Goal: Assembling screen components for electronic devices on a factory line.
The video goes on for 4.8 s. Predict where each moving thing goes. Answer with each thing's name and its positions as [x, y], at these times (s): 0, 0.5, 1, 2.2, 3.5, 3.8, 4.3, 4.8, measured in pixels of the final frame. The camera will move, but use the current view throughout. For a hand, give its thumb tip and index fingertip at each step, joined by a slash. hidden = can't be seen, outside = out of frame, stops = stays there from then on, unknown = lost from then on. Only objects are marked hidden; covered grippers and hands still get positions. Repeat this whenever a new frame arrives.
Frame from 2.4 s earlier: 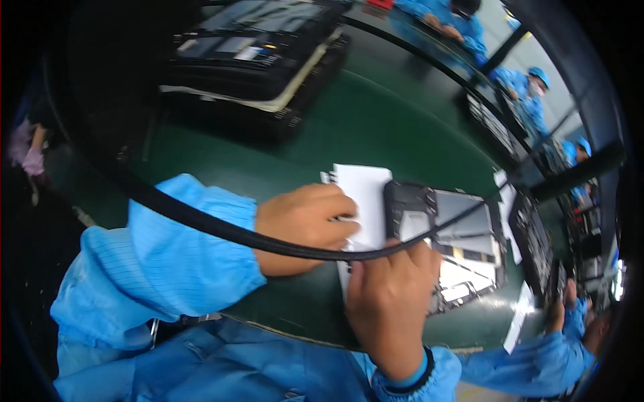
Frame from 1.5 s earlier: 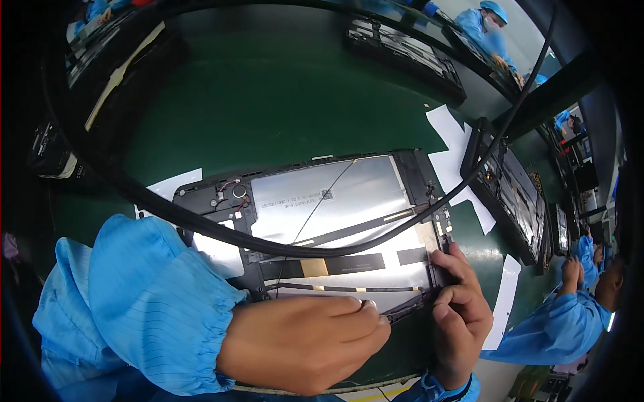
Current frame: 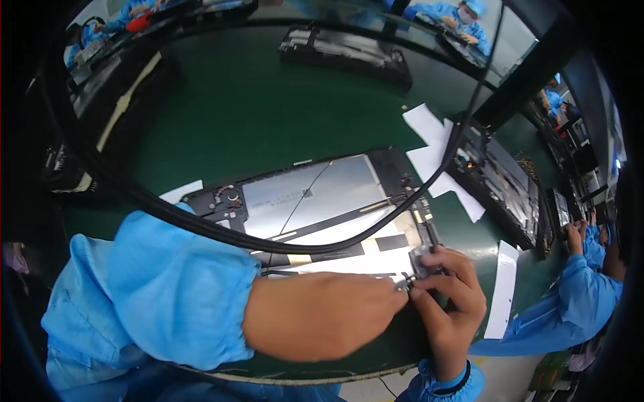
black-framed screen assembly: [314, 226] [329, 265] [45, 95] [72, 112] stops
black-framed screen assembly: [347, 52] [347, 52] [347, 52] [280, 34] [339, 241] [339, 241] [339, 241] [320, 240]
white sheets with black stickers: [181, 193] [181, 193] [181, 193] [181, 193] [199, 291] [185, 273] [187, 253] [187, 253]
left hand: [355, 323]/[388, 301] [291, 228]/[296, 168] unknown
right hand: [418, 293]/[422, 288] [307, 374]/[392, 335] unknown

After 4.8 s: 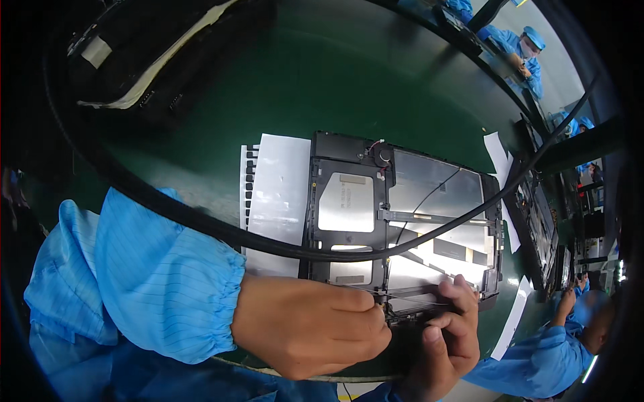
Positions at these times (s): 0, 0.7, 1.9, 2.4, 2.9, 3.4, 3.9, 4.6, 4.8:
black-framed screen assembly: [402, 226] [399, 228] [417, 231] [417, 231] [417, 231] [417, 231] [417, 231] [427, 216] [425, 216]
white sheets with black stickers: [276, 206] [276, 206] [272, 238] [273, 228] [271, 226] [271, 229] [281, 254] stops
left hand: [343, 348]/[364, 331] [367, 351]/[391, 328] [213, 297]/[229, 287] [228, 293]/[235, 279] [215, 301]/[235, 289] [198, 308]/[218, 302] [219, 328]/[246, 324] [450, 310]/[466, 295] [453, 308]/[469, 291]
right hand: [425, 327]/[429, 321] [433, 331]/[444, 321] [246, 349]/[243, 349] [251, 328]/[257, 326] [266, 371]/[278, 374] [235, 341]/[238, 344] [467, 388]/[469, 380] [501, 295]/[496, 293] [498, 294]/[492, 292]

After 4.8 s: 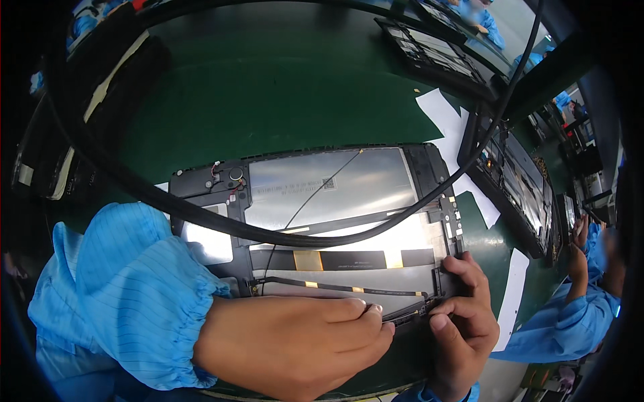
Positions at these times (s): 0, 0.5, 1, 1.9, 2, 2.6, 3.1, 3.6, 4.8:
black-framed screen assembly: [320, 233] [329, 234] [330, 226] [337, 246] [337, 258] hidden [39, 96] [45, 99] [40, 101]
black-framed screen assembly: [435, 55] [435, 55] [435, 55] [435, 55] [435, 55] [435, 55] [435, 55] [435, 55] [284, 6]
left hand: [339, 358]/[372, 332] [373, 356]/[401, 323] [375, 352]/[417, 315] [293, 213]/[272, 171] [309, 241]/[290, 172] unknown
right hand: [436, 323]/[434, 316] [435, 328]/[448, 314] [433, 312]/[445, 296] outside outside/[375, 392] unknown

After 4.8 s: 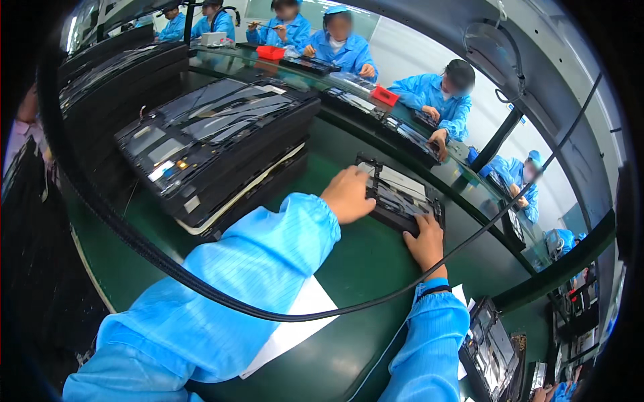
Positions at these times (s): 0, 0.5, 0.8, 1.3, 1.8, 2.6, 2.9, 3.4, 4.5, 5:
black-framed screen assembly: [401, 195] [397, 192] [432, 198] [383, 368] [351, 363] [351, 363] [352, 355] [353, 354] [361, 357] [383, 355]
white sheets with black stickers: [294, 322] [294, 322] [294, 322] [276, 323] [272, 328] [273, 321] [274, 308] [274, 308] [274, 308] [280, 320]
left hand: [370, 200]/[365, 180] [370, 180]/[351, 156] [381, 180]/[362, 139] [201, 330]/[222, 330] [216, 337]/[233, 341] [235, 339]/[251, 340] [281, 400]/[301, 398] outside/[303, 395] outside [221, 323]/[239, 324]
right hand: [408, 234]/[416, 216] [421, 212]/[436, 224] [483, 237]/[475, 231] outside outside/[272, 400] outside outside outside outside [228, 382]/[227, 375]

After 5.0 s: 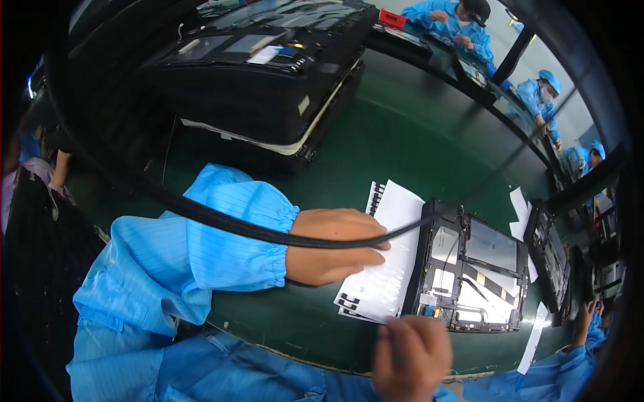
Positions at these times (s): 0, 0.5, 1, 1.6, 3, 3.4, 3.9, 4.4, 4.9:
white sheets with black stickers: [382, 251] [393, 239] [390, 255] [408, 206] stops
left hand: [354, 268]/[379, 260] [341, 313]/[382, 285] [368, 324]/[398, 304] [491, 331]/[503, 322] [490, 329]/[496, 321] [492, 329]/[500, 319] [490, 328]/[497, 320] [500, 322]/[514, 320] [464, 280]/[458, 226]
right hand: [391, 334]/[395, 325] [341, 356]/[352, 361] outside [524, 331]/[523, 330] [513, 325]/[512, 322] [514, 325]/[514, 322] [505, 325]/[510, 321] [512, 332]/[520, 325] [523, 337]/[530, 325]

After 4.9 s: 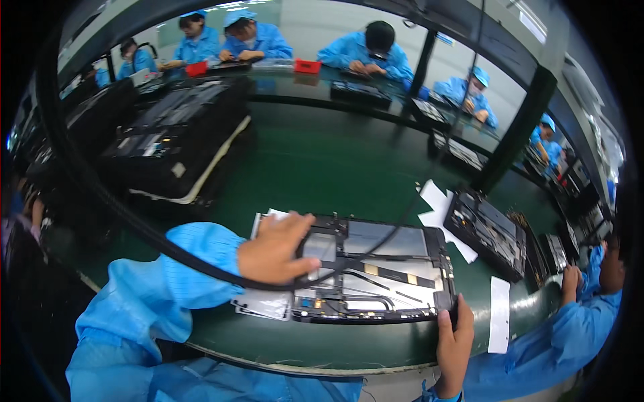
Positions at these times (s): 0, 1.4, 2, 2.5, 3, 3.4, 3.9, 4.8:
black-framed screen assembly: [372, 269] [160, 110] [167, 119] [166, 115] [169, 107] stops
black-framed screen assembly: [459, 153] [459, 153] [459, 153] [459, 153] [459, 153] [403, 132] [379, 126] [380, 194]
white sheets with black stickers: [267, 286] [267, 286] [267, 286] [267, 286] [269, 260] [272, 269] [274, 276] [274, 276]
left hand: [314, 265]/[306, 223] [82, 156]/[75, 155] [72, 139]/[103, 124] [96, 121]/[113, 122] [217, 253]/[222, 240] [370, 131]/[362, 118] [344, 116]/[336, 116] [306, 223]/[286, 171]
right hand: [446, 313]/[458, 298] [222, 42]/[216, 51] [213, 63]/[233, 71] [189, 78]/[213, 76] [417, 165]/[424, 163] [430, 149]/[436, 154] [424, 131]/[427, 141] [428, 277]/[470, 239]

